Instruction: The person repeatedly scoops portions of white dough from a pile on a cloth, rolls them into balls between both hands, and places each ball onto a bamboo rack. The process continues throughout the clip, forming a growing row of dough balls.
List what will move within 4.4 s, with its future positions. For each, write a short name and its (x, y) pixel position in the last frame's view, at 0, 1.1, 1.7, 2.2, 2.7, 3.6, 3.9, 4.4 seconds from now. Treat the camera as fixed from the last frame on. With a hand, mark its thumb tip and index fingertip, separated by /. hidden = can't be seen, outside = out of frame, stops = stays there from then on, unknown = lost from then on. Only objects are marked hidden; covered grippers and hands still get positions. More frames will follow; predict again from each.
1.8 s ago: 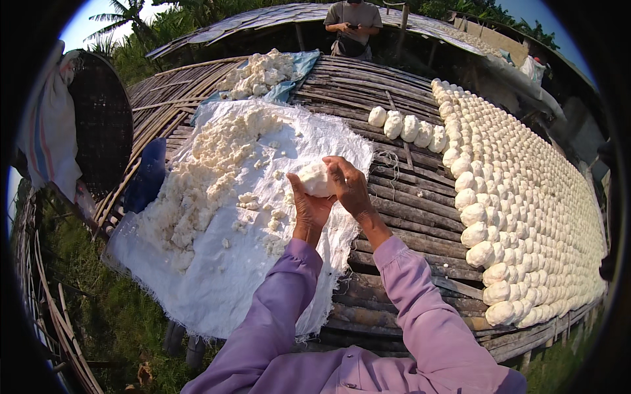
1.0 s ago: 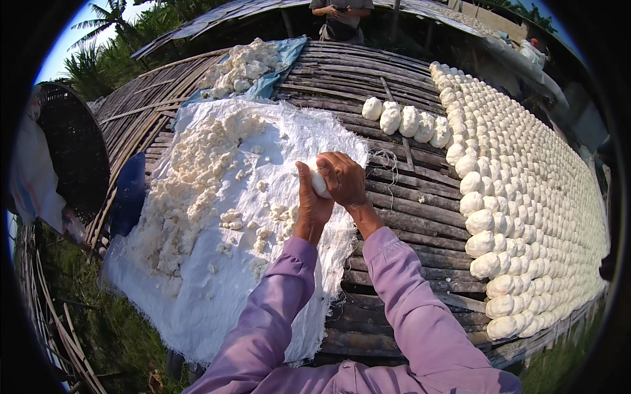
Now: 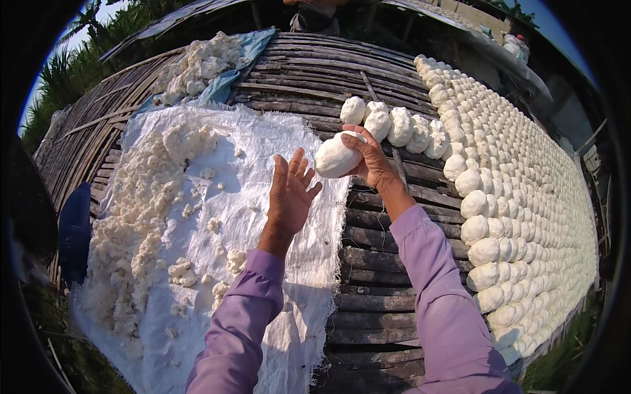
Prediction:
white woven sack cloth: (217, 246) (227, 251) (192, 271) (204, 286) (184, 305) stops
left hand: (276, 158)/(300, 154) (234, 341)/(219, 315) (228, 365)/(214, 336) (257, 378)/(240, 350) (87, 314)/(93, 305) (180, 318)/(158, 293) (177, 323)/(156, 296) (188, 313)/(168, 291)
right hand: (344, 137)/(344, 126) (319, 166)/(343, 166) (238, 132)/(234, 133) (289, 151)/(300, 144) (84, 231)/(105, 222) (171, 281)/(183, 260) (175, 311)/(164, 272) (200, 297)/(198, 279)

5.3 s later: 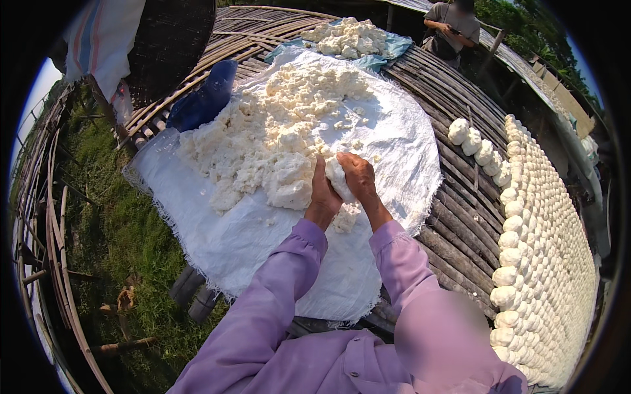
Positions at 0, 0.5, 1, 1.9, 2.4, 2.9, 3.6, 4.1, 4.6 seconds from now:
white dough ball: (338, 178) (338, 184) (340, 179) (355, 176) (359, 176) (364, 182) (387, 190) (398, 192) (427, 194)
left hand: (316, 156)/(340, 158) (314, 172)/(335, 170) (316, 158)/(349, 159) (327, 164)/(355, 164) (330, 166)/(355, 164) (335, 168)/(366, 172) (355, 165)/(380, 173) (365, 164)/(384, 171) (382, 163)/(400, 170)
right hand: (341, 152)/(340, 157) (350, 160)/(351, 166) (342, 157)/(345, 152) (363, 155)/(360, 153) (371, 158)/(366, 157) (385, 166)/(376, 159) (390, 165)/(384, 160) (404, 161)/(396, 158) (426, 166)/(415, 157)

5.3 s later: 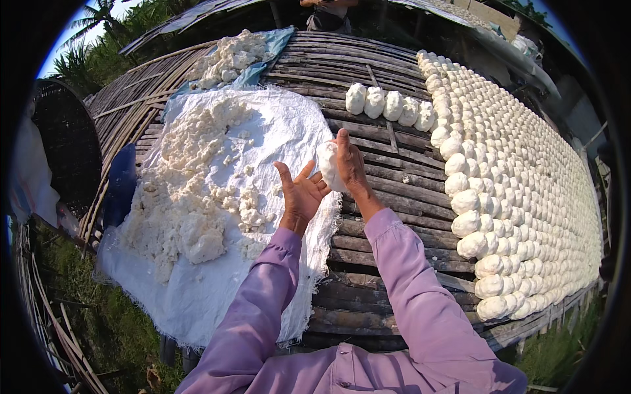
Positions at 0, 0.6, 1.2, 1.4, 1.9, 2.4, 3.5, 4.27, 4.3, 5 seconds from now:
white dough ball: (331, 165) (357, 149) (433, 128) (426, 128) stops
white dough ball: hidden hidden hidden hidden hidden (205, 242) (219, 223) (232, 223) (238, 220) (258, 223)
left hand: (278, 162)/(321, 159) (326, 143)/(356, 150) (315, 175)/(319, 169) (291, 193)/(289, 183) (221, 256)/(197, 247) (198, 256)/(203, 248) (188, 231)/(217, 209) (209, 218)/(231, 204) (211, 217)/(232, 204) (231, 208)/(260, 193)
right hand: (335, 134)/(326, 144) (359, 150)/(366, 132) (427, 128)/(448, 123) (420, 129)/(439, 119) (280, 181)/(274, 174) (215, 256)/(200, 230) (212, 201)/(210, 197) (226, 194)/(224, 196) (226, 188)/(222, 188) (252, 193)/(258, 186)

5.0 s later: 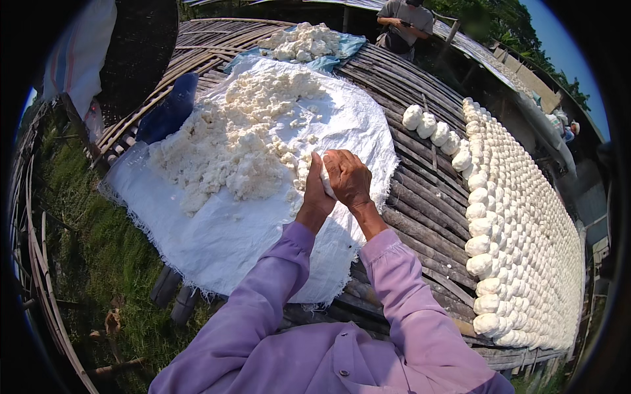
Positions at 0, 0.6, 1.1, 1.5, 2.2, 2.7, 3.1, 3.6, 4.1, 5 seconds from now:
white dough ball: (327, 178) (363, 186) (369, 188) (373, 183) (397, 165) (399, 154) (407, 143) (436, 146) (452, 151) (449, 152)
left hand: (305, 157)/(332, 157) (330, 164)/(363, 170) (342, 171)/(368, 175) (343, 163)/(368, 167) (368, 151)/(392, 160) (375, 142)/(393, 153) (380, 131)/(396, 142) (404, 129)/(410, 141) (360, 146)/(357, 141) (243, 195)/(226, 190)
right hand: (344, 146)/(343, 145) (369, 160)/(363, 163) (378, 162)/(373, 167) (405, 155)/(388, 152) (406, 149)/(392, 154) (408, 140)/(400, 146) (409, 134)/(408, 133) (443, 144)/(444, 143) (445, 149)/(461, 145) (250, 160)/(255, 145)

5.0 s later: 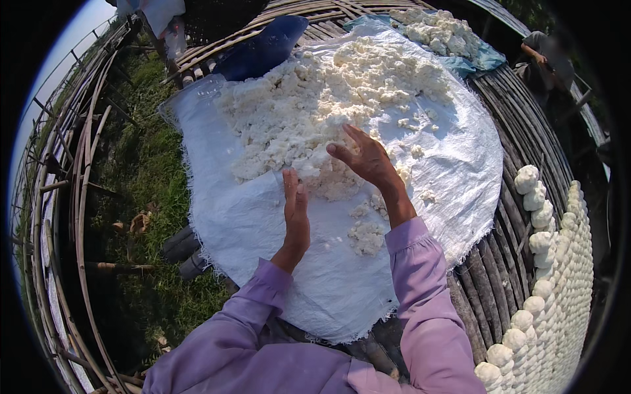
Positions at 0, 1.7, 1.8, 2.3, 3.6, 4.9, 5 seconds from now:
white dough ball: hidden (301, 232) (299, 248) (354, 257) (335, 270) (462, 282) (500, 294)
left hand: (306, 189)/(291, 170) (332, 150)/(369, 153) (334, 157)/(376, 160) (353, 162)/(395, 173) (345, 170)/(389, 179) (414, 187)/(446, 200) (412, 184)/(447, 198)
right hand: (331, 152)/(347, 131) (383, 151)/(379, 154) (391, 165)/(390, 157) (422, 181)/(411, 173) (423, 185)/(422, 165) (463, 201)/(449, 195) (478, 217)/(464, 196)

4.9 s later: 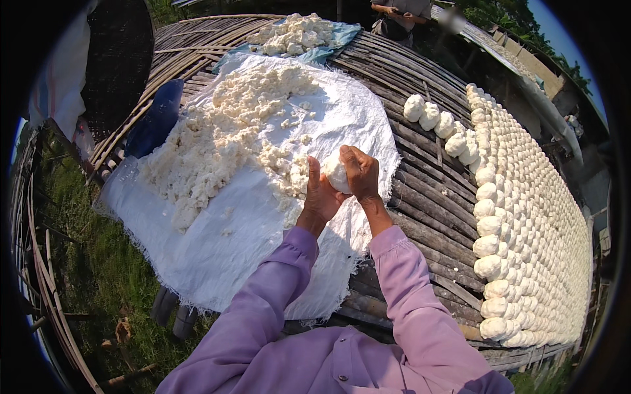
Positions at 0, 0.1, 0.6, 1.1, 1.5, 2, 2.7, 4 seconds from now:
white dough ball: (339, 173) (351, 158) (372, 148) (391, 142) (385, 138) (426, 133) (442, 140) (440, 137)
left hand: (307, 160)/(341, 158) (305, 159)/(342, 156) (322, 147)/(356, 149) (344, 138)/(373, 146) (358, 128)/(381, 138) (392, 119)/(395, 129) (295, 167)/(292, 159) (194, 177)/(207, 174)
right hand: (348, 148)/(339, 152) (364, 149)/(349, 144) (376, 140)/(362, 138) (397, 131)/(385, 133) (387, 128)/(386, 126) (429, 129)/(431, 126) (441, 135)/(448, 128) (210, 176)/(214, 174)

